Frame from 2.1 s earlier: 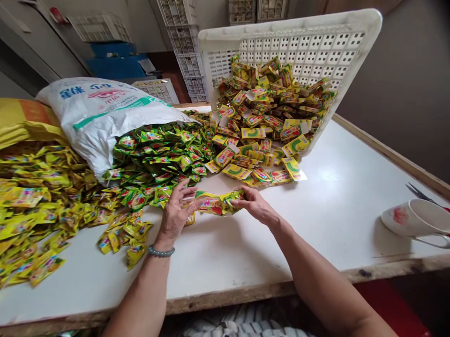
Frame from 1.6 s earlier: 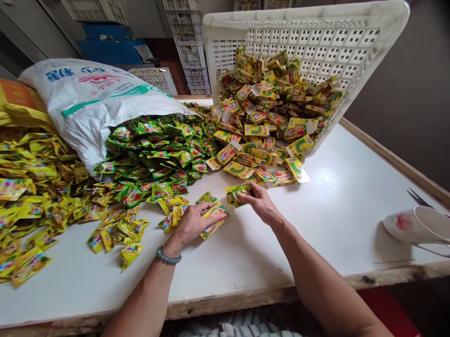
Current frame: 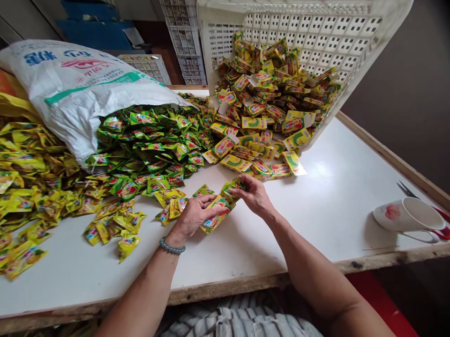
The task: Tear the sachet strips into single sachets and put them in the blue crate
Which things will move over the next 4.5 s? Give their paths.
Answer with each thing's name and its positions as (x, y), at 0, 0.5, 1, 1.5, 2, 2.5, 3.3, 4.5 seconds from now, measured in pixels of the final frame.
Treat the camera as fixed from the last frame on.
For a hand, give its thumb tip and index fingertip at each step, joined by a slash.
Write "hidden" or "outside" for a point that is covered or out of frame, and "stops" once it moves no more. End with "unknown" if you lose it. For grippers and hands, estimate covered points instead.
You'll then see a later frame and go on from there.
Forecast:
yellow-green Twins candy box: (215, 214) (216, 212) (215, 211) (210, 204) (212, 211) (213, 213) (207, 212) (207, 262)
left hand: (227, 208)/(225, 201) (225, 207)/(223, 197) (223, 199)/(222, 193) (213, 190)/(205, 182) (218, 196)/(206, 188) (219, 199)/(212, 190) (212, 195)/(205, 187) (169, 200)/(171, 204)
right hand: (231, 188)/(237, 186) (228, 194)/(230, 192) (226, 193)/(224, 195) (219, 194)/(220, 190) (220, 192)/(216, 195) (221, 197)/(219, 196) (214, 204)/(208, 197) (199, 192)/(206, 199)

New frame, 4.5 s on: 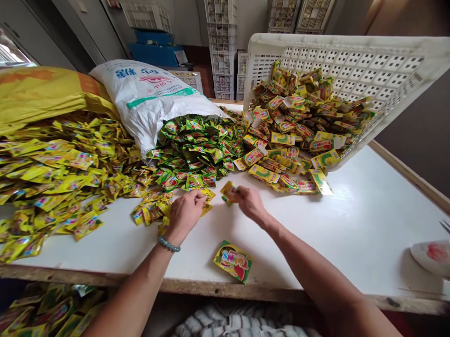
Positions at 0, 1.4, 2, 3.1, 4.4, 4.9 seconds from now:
yellow-green Twins candy box: hidden (257, 156) (244, 201) (239, 210) (236, 215) (235, 213)
bunch of small yellow sachets: (229, 192) (287, 182) (264, 189) (246, 192) hidden hidden
left hand: (204, 197)/(204, 201) (256, 182)/(263, 166) (250, 196)/(244, 194) (247, 202)/(241, 196) (241, 200)/(234, 192) (239, 198)/(234, 193)
right hand: (229, 194)/(234, 202) (287, 175)/(283, 176) (266, 183)/(264, 186) (249, 192)/(249, 198) (245, 201)/(243, 202) (247, 199)/(241, 201)

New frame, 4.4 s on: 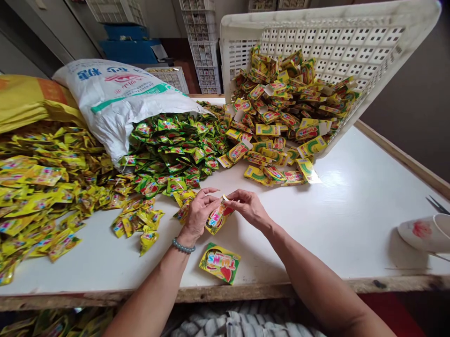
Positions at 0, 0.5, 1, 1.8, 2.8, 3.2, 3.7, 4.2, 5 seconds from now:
yellow-green Twins candy box: (218, 216) (218, 214) (216, 215) (215, 253) stops
yellow-green Twins candy box: hidden hidden hidden (253, 173) (159, 220) (171, 197) (172, 209) (188, 219) (190, 213)
small yellow sachet: hidden hidden hidden hidden (192, 200) (204, 207) (202, 197) (200, 197) hidden
left hand: (223, 200)/(216, 192) (220, 198)/(216, 193) (219, 201)/(216, 194) (227, 241)/(227, 222) (160, 215)/(155, 210) (168, 188)/(166, 185) (173, 195)/(172, 191) (195, 207)/(195, 202) (194, 204)/(194, 197)
right hand: (225, 201)/(226, 202) (227, 199)/(224, 201) (228, 204)/(223, 206) (245, 183)/(247, 170) (196, 204)/(194, 196) (212, 194)/(215, 198) (199, 203)/(206, 200) (204, 196)/(211, 196) (215, 167)/(211, 164)

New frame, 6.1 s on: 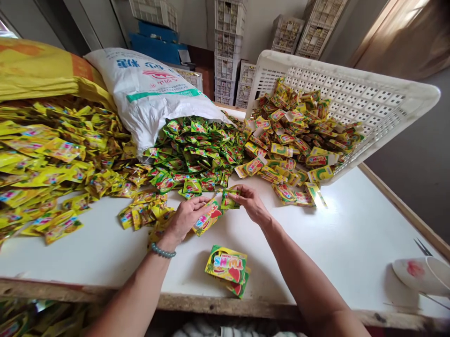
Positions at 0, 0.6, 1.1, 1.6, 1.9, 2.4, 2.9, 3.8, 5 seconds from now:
yellow-green Twins candy box: (207, 218) (210, 221) (213, 217) (209, 218) (210, 220) (210, 215) (206, 207) (209, 216) (220, 251)
small green sachet: (230, 198) (228, 209) hidden hidden hidden hidden hidden hidden hidden
small golden-brown sachet: (239, 193) (239, 193) (237, 192) (234, 200) (230, 200) hidden hidden hidden hidden
left hand: (217, 206)/(213, 202) (219, 211)/(216, 206) (220, 209)/(215, 205) (217, 206)/(213, 202) (218, 208)/(215, 203) (221, 209)/(220, 203) (210, 198)/(199, 187) (211, 202)/(202, 194) (231, 236)/(234, 222)
right hand: (229, 195)/(233, 195) (223, 206)/(225, 205) (235, 191)/(239, 191) (224, 198)/(241, 204) (221, 200)/(233, 208) (218, 199)/(220, 208) (219, 197)/(219, 197) (216, 200)/(210, 205) (240, 181)/(235, 187)

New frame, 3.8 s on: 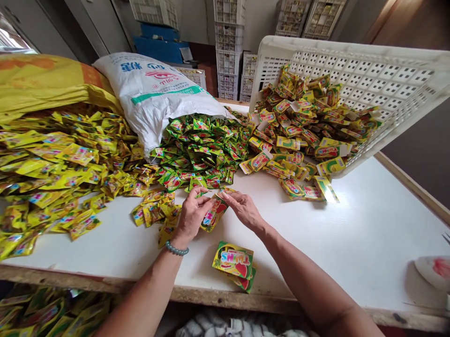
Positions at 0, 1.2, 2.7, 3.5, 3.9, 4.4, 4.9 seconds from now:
yellow-green Twins candy box: (214, 213) (226, 247) (229, 255) stops
small yellow sachet: hidden hidden hidden (222, 198) (240, 197) (232, 196) (233, 198)
small green sachet: hidden hidden hidden (240, 201) (245, 200) (251, 198) (241, 200)
left hand: (216, 199)/(207, 191) (236, 233)/(239, 219) (221, 206)/(232, 197) (224, 194)/(223, 194) (253, 204)/(247, 198) (242, 196)/(239, 195) (245, 202)/(241, 196)
right hand: (220, 196)/(215, 202) (244, 177)/(240, 183) (231, 186)/(228, 185) (239, 194)/(240, 197) (249, 185)/(248, 193) (250, 196)/(255, 190) (245, 197)/(243, 193)

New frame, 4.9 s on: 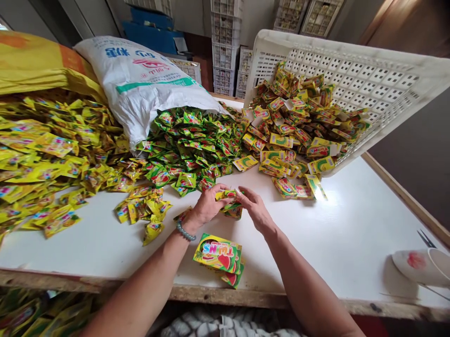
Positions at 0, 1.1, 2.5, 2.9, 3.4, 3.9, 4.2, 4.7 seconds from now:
yellow-green Twins candy box: (233, 212) (229, 204) (224, 200) (224, 206) (225, 209) (224, 209) (219, 211) (229, 238)
small yellow sachet: (223, 196) (246, 182) hidden hidden hidden hidden hidden hidden
small green sachet: (231, 198) (255, 184) hidden hidden hidden hidden hidden hidden
left hand: (235, 199)/(231, 193) (236, 197)/(230, 193) (229, 189)/(222, 177) (232, 197)/(226, 187) (232, 198)/(225, 187) (231, 194)/(228, 191) (231, 195)/(223, 187) (244, 238)/(245, 217)
right hand: (235, 194)/(234, 190) (253, 181)/(251, 186) (235, 189)/(236, 184) (235, 192)/(236, 183) (234, 192)/(234, 195) (237, 197)/(229, 198) (227, 203)/(223, 195) (275, 181)/(277, 177)

